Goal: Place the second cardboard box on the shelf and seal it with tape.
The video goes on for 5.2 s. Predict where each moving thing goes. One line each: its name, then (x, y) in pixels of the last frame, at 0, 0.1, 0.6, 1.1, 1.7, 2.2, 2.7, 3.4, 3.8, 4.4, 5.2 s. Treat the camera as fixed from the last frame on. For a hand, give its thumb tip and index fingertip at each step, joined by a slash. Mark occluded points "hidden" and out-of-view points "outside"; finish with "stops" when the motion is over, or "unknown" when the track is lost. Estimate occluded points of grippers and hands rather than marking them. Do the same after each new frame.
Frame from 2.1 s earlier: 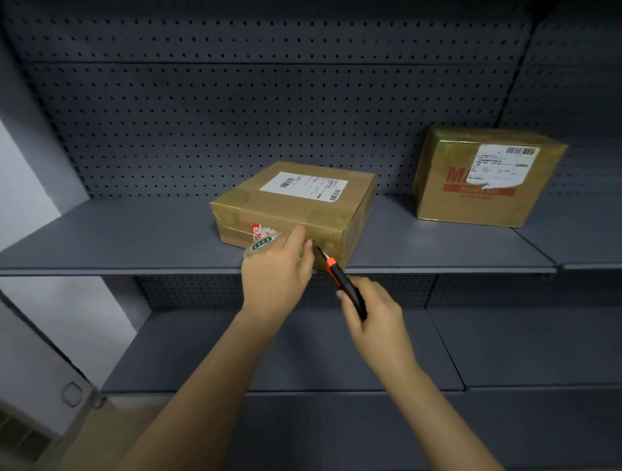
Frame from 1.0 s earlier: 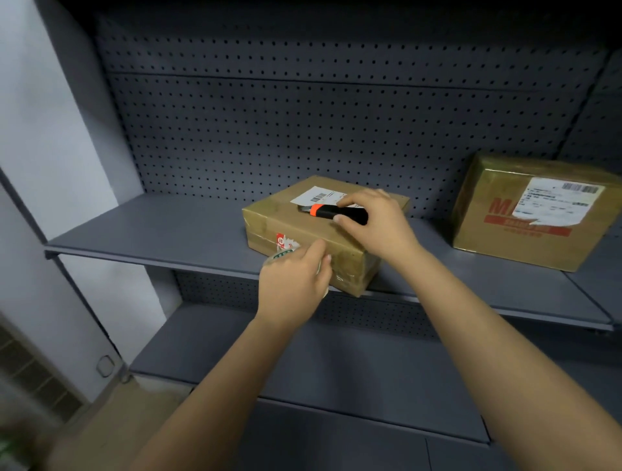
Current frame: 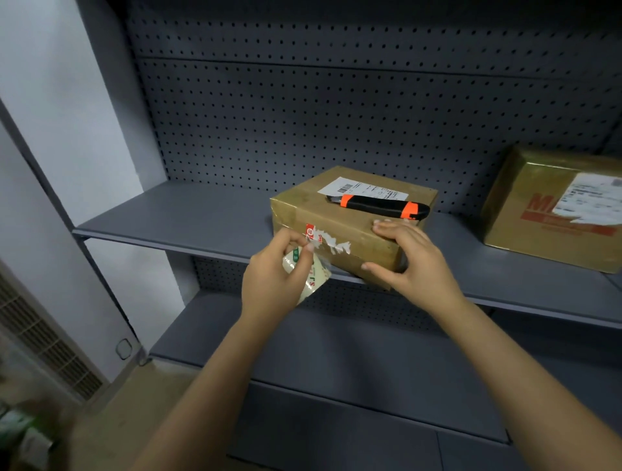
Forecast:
flat cardboard box with torn red sticker: (352, 223) (352, 223) (352, 223) (352, 223) (352, 223) (352, 223) (352, 223) (336, 223) (317, 221) (316, 219) (307, 212)
black and orange utility knife: (381, 207) (381, 207) (381, 207) (381, 207) (381, 207) (381, 207) (381, 207) (383, 201) (427, 218) (416, 255) (419, 259)
roll of clear tape with green print: (306, 272) (310, 271) (319, 274) (327, 279) (415, 282) (474, 258) (466, 267) (485, 261) stops
left hand: (311, 245)/(308, 253) (314, 244)/(312, 252) (321, 249)/(316, 251) (328, 261)/(321, 251) (439, 290)/(427, 284) (511, 269)/(497, 260) (469, 250)/(461, 250) (364, 253)/(350, 235) (306, 248)/(301, 231) (317, 248)/(304, 224) (240, 238)/(220, 215)
right hand: (365, 266)/(374, 230) (359, 259)/(368, 232) (333, 253)/(329, 251) (340, 262)/(336, 258) (448, 287)/(455, 263) (512, 268)/(508, 258) (480, 249)/(477, 246) (395, 205)/(398, 188) (433, 227)/(447, 217) (415, 261)/(429, 262) (267, 229)/(265, 211)

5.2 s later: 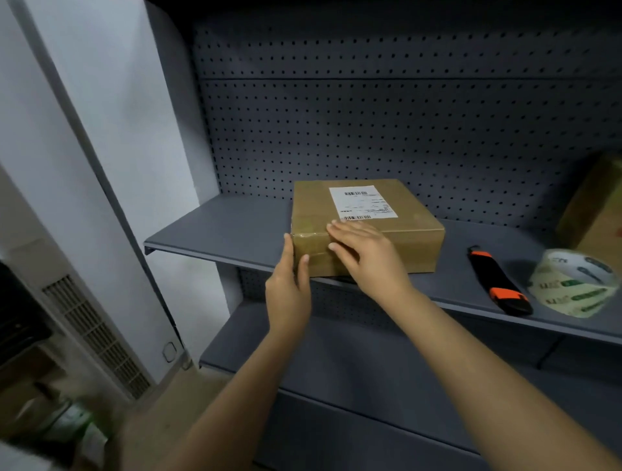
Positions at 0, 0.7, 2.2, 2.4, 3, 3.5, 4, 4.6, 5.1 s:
left hand: (305, 255)/(285, 231) (289, 248)/(282, 230) (293, 246)/(284, 221) (289, 243)/(277, 220) (292, 247)/(287, 228) (290, 240)/(290, 230) (295, 248)/(288, 226) (290, 238)/(287, 217) (298, 224)/(308, 209)
right hand: (333, 246)/(330, 227) (307, 235)/(307, 218) (307, 229)/(301, 218) (297, 231)/(292, 214) (290, 232)/(288, 220) (290, 227)/(294, 226) (307, 239)/(302, 219) (308, 231)/(303, 216) (312, 231)/(311, 217)

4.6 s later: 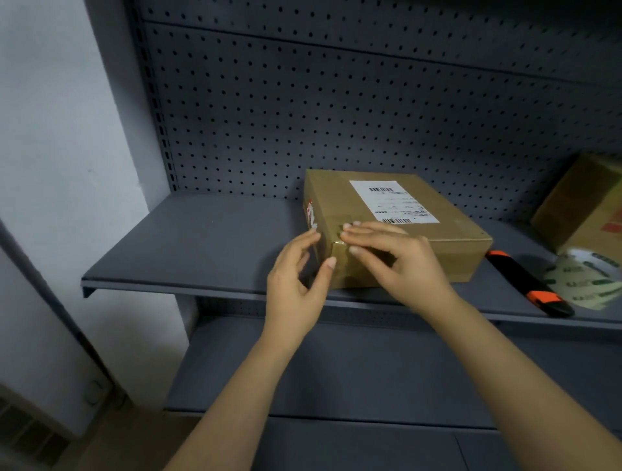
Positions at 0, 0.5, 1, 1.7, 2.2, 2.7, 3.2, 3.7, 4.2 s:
flat cardboard box with torn red sticker: (392, 227) (414, 227) (406, 232) outside outside outside outside outside outside
left hand: (329, 258)/(320, 231) (342, 241)/(346, 220) (359, 226)/(345, 216) (521, 266)/(474, 172) outside outside outside/(575, 118) outside outside
right hand: (354, 250)/(347, 230) (361, 249)/(355, 231) (443, 229)/(483, 213) outside outside outside outside outside outside

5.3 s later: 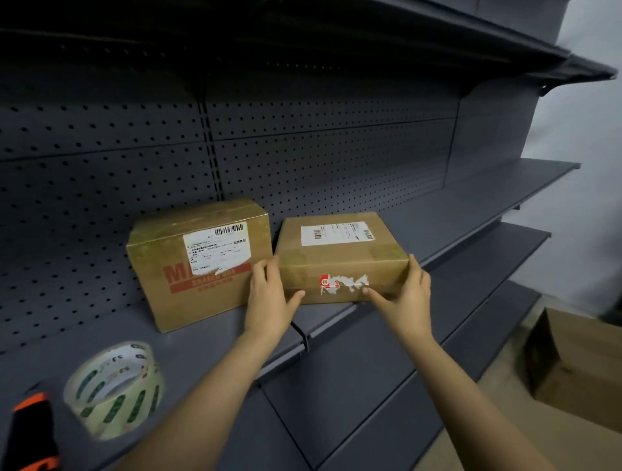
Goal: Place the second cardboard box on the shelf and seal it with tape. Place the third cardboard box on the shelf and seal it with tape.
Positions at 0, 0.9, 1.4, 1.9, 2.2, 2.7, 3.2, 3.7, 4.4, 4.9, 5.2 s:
left hand: (302, 291)/(275, 256) (296, 392)/(295, 383) unknown
right hand: (362, 288)/(412, 254) (376, 432)/(387, 409) unknown

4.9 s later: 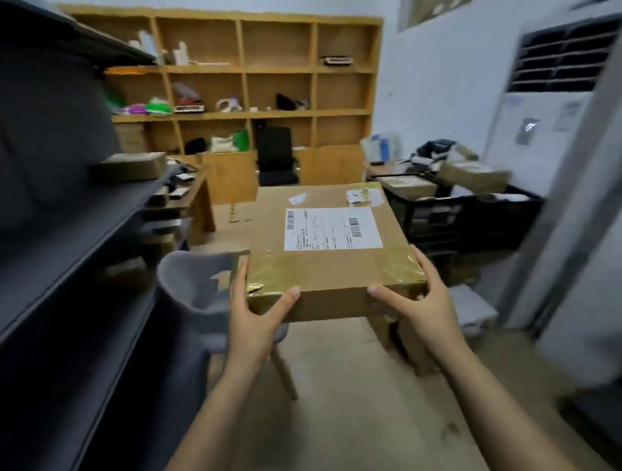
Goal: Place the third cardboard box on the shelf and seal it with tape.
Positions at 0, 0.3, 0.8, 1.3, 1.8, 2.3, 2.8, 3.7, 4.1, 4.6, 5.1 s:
flat cardboard box with white label scraps: (332, 251) (616, 289) outside outside outside outside outside outside stops
left hand: (298, 291)/(255, 254) (577, 312)/(504, 258) outside outside outside outside outside outside outside outside outside
right hand: (372, 289)/(408, 242) outside outside outside outside outside outside outside outside outside outside

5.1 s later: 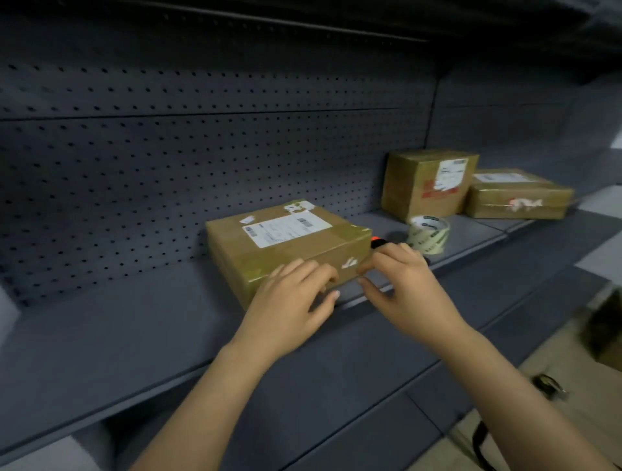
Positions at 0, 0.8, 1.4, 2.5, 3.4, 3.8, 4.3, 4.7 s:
roll of clear tape with green print: (428, 234) (428, 234) (439, 226) (362, 382) (312, 359) (298, 333) (291, 324) (286, 315)
left hand: (334, 292)/(331, 285) (442, 242)/(438, 229) (458, 228)/(449, 224) (396, 374)/(384, 373) (314, 352)/(313, 347) (296, 302)/(293, 329) (282, 290)/(283, 318) (278, 284)/(282, 308)
right hand: (362, 281)/(362, 275) (474, 255)/(473, 250) (468, 214)/(460, 193) (386, 330)/(386, 338) (312, 316)/(314, 298) (293, 287)/(297, 282) (274, 260)/(262, 235) (257, 250)/(259, 229)

